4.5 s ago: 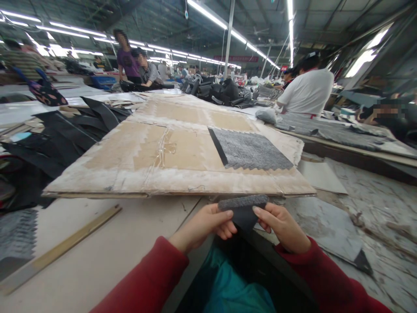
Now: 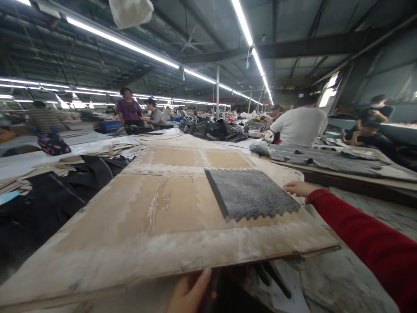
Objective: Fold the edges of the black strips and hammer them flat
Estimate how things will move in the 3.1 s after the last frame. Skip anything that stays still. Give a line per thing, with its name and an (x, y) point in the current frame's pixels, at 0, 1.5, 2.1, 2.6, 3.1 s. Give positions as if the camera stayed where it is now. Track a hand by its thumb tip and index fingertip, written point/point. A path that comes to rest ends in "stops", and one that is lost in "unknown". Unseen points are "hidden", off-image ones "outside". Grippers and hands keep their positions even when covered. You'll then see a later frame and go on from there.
large cardboard board: (186, 198) (189, 185) (182, 191) (183, 192) (189, 192)
black strip with grey glued edge: (220, 195) (210, 192) (206, 187) (210, 184) (81, 133)
left hand: (212, 268)/(217, 279) (184, 250)/(186, 242) (189, 254)/(189, 249) (189, 254)/(190, 250) (191, 258)/(196, 250)
right hand: (282, 189)/(283, 191) (220, 198)/(222, 201) (214, 190)/(219, 192) (223, 182)/(221, 181) (121, 110)/(119, 106)

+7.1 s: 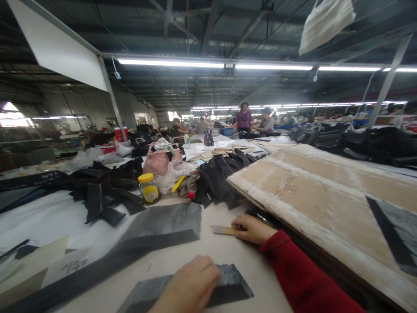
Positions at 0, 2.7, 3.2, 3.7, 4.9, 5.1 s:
black strip with grey glued edge: (186, 290) (186, 290) (186, 290) (186, 290) (169, 289) (170, 291)
plain black strip: hidden hidden outside outside (171, 297) (170, 298)
right hand: (238, 235)/(232, 229) (174, 247)/(182, 248) outside outside (209, 287)/(224, 289) (208, 287)/(223, 289)

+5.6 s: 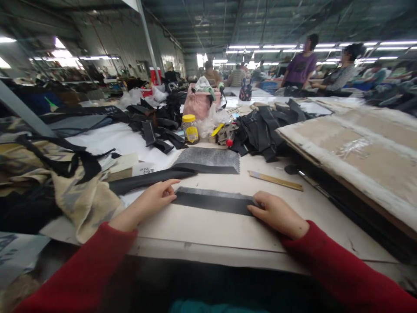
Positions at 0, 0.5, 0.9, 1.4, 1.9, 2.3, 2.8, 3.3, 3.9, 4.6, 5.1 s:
black strip with grey glued edge: (214, 197) (212, 197) (211, 196) (217, 201) (230, 208) (222, 207) (224, 207) (225, 209) (223, 207) (224, 207) (221, 205)
plain black strip: (214, 203) (212, 203) (210, 202) (216, 205) (233, 213) (217, 212) (219, 212) (219, 213) (218, 212) (220, 211) (216, 208)
left hand: (176, 195)/(181, 182) (174, 194)/(180, 182) (175, 195)/(177, 199) (179, 202)/(183, 203) (223, 210)/(235, 215) (264, 220)/(267, 222) (268, 222)/(273, 218) (268, 220)/(276, 216) (269, 219)/(274, 216) (272, 225)/(274, 222) (270, 221)/(267, 214)
right hand: (250, 206)/(257, 210) (250, 208)/(255, 213) (251, 208)/(244, 203) (258, 213)/(257, 217) (267, 222)/(264, 225) (278, 227)/(269, 226) (285, 217)/(275, 213) (286, 220)/(278, 217) (283, 227)/(273, 221) (297, 236)/(280, 227) unknown

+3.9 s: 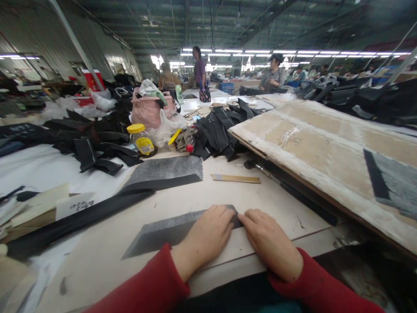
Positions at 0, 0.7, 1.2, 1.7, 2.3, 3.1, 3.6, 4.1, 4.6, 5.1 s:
black strip with grey glued edge: (182, 229) (184, 228) (182, 225) (182, 226) (185, 226) (200, 217) (201, 217) (206, 217) (221, 211) (222, 211)
plain black strip: (180, 235) (181, 233) (178, 230) (180, 232) (185, 231) (200, 221) (201, 222) (206, 221) (222, 214) (224, 215)
left hand: (232, 225)/(237, 219) (235, 231)/(237, 226) (234, 226)/(231, 219) (233, 227)/(231, 212) (229, 224)/(229, 209) (225, 205)/(231, 201) (225, 205)/(232, 203) (219, 208)/(232, 208) (220, 205)/(232, 200) (222, 206)/(232, 206)
right hand: (247, 227)/(238, 224) (259, 233)/(244, 229) unknown

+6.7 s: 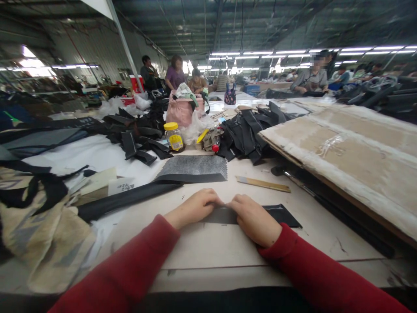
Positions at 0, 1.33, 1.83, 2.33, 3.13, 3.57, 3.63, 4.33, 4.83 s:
black strip with grey glued edge: (235, 215) (240, 218) (240, 218) (231, 231) (250, 237) stops
plain black strip: (229, 217) (240, 220) (240, 220) (229, 233) (248, 239) stops
left hand: (212, 206)/(223, 207) (209, 215)/(209, 213) (207, 215)/(210, 212) (206, 206)/(211, 199) (212, 197)/(216, 196) (213, 197)/(215, 196) (213, 196)/(215, 196) (207, 202)/(210, 204) (219, 198)/(224, 187)
right hand: (239, 212)/(227, 213) (231, 215)/(226, 216) (273, 223)/(264, 215) (269, 246)/(266, 255) (230, 203)/(220, 195) (225, 197)/(218, 194) (226, 197)/(218, 194) (224, 197)/(220, 200) (229, 191)/(224, 190)

